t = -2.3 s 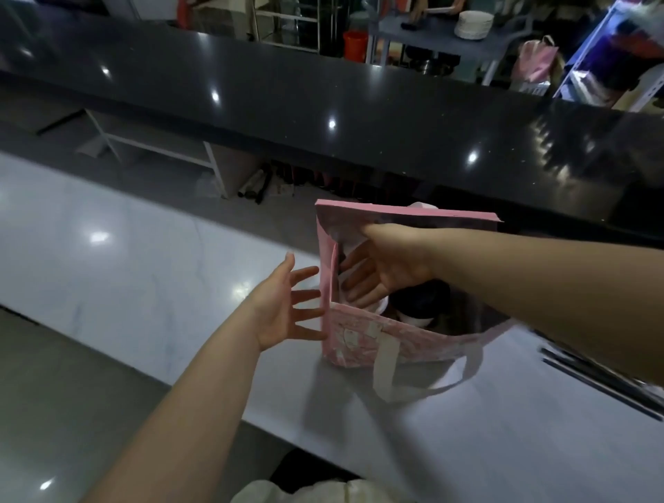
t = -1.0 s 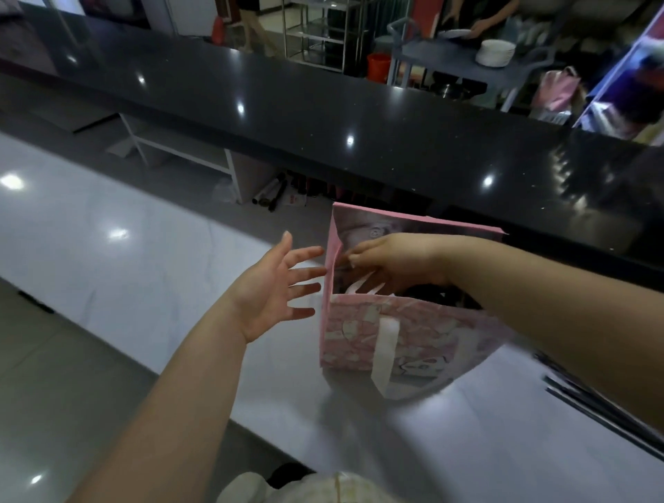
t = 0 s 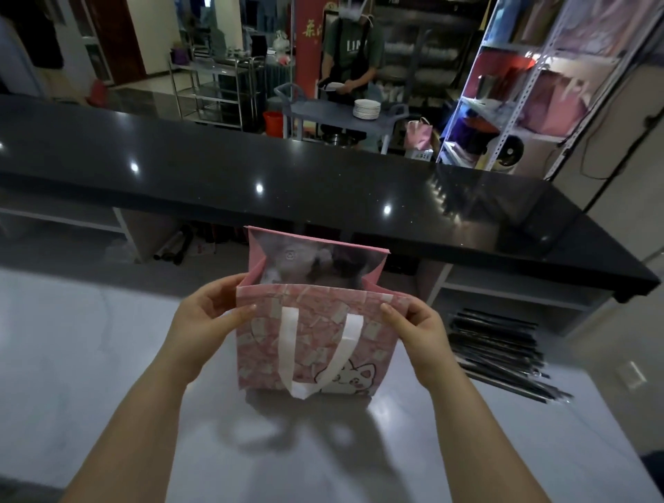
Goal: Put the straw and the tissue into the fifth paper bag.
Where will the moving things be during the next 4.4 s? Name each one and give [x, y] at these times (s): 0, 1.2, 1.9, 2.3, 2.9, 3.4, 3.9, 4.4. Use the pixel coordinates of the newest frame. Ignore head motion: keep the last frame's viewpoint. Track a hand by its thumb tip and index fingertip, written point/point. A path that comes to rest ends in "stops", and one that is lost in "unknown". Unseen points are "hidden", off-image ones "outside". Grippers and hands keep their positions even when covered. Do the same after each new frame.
left hand: [257, 309]/[251, 276] [263, 288]/[258, 279] [268, 291]/[264, 268] [269, 309]/[268, 287] [254, 351]/[255, 327] [245, 378]/[246, 363] [261, 290]/[260, 264] [272, 281]/[274, 267]
right hand: [380, 307]/[376, 298] [376, 285]/[376, 288] [374, 303]/[371, 284] [364, 300]/[369, 277] [358, 347]/[363, 328] [363, 374]/[367, 362] [377, 292]/[378, 278] [367, 273]/[368, 273]

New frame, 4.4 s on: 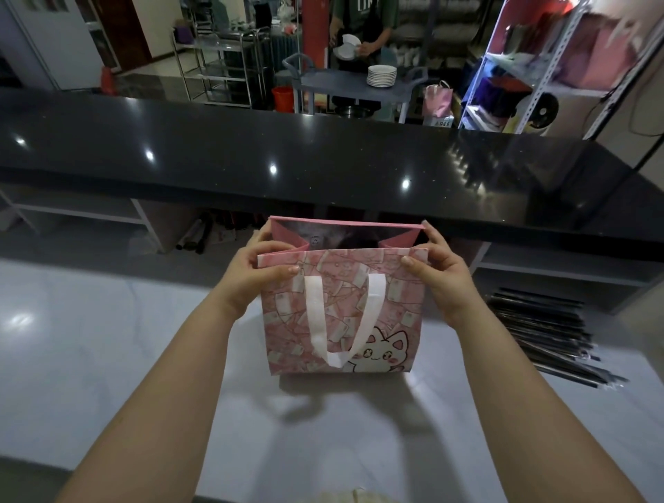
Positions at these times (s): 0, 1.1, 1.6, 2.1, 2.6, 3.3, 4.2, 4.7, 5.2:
pink cat-print bag with white handles: [342, 306] [335, 310] [336, 313] [338, 317] [338, 320] [336, 323] [334, 318] stops
left hand: [300, 272]/[301, 256] [273, 260]/[282, 253] [331, 260]/[330, 249] [335, 258]/[340, 259] [317, 265]/[327, 264] [283, 266]/[294, 262] [251, 268]/[267, 259] [266, 283]/[255, 257] [267, 368]/[260, 354]
right hand: [402, 259]/[403, 258] [409, 266]/[402, 255] [357, 260]/[352, 243] [363, 259]/[347, 256] [376, 270]/[364, 270] [388, 271]/[377, 272] [415, 270]/[400, 263] [400, 279]/[416, 250] [400, 363]/[406, 347]

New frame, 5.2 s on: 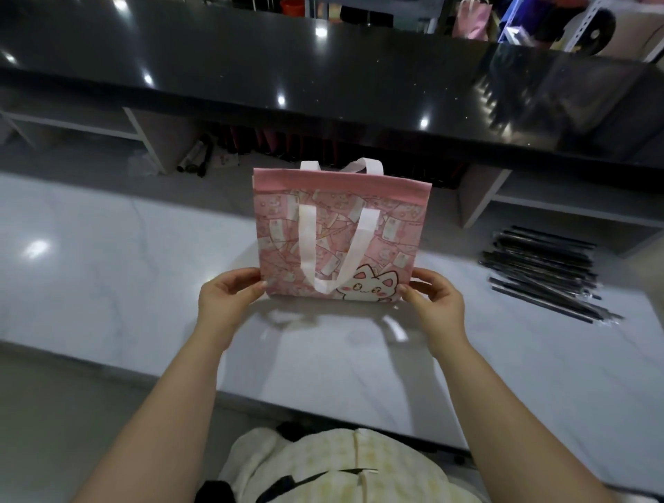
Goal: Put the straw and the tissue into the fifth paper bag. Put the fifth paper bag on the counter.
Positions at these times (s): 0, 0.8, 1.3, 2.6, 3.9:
pink cat-print bag with white handles: [337, 239] [338, 251] [339, 246] [75, 322] outside
left hand: [268, 285]/[262, 272] [277, 291]/[272, 281] [277, 298]/[269, 297] [17, 446]/outside outside
right hand: [399, 288]/[407, 273] [400, 299]/[403, 293] [399, 302]/[404, 297] [201, 296]/[192, 293] outside

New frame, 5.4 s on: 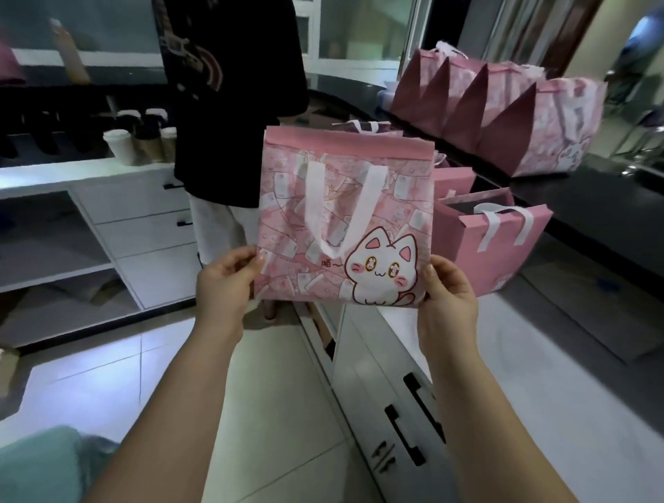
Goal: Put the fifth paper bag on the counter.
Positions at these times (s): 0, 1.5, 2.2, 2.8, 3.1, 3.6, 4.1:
pink cat-print bag with white handles: [345, 218] [591, 127] [579, 149] [573, 143] [567, 138] [541, 130] [541, 132]
left hand: [263, 256]/[260, 247] [564, 140]/[561, 136] [540, 157]/[551, 139] [540, 152]/[530, 150] [533, 149]/[520, 147] [509, 138]/[498, 137] [506, 135]/[511, 131]
right hand: [423, 268]/[422, 261] [575, 170]/[627, 154] [542, 168]/[604, 164] [566, 168]/[607, 147] [564, 165]/[598, 141] [538, 158]/[559, 130] [549, 152]/[565, 139]

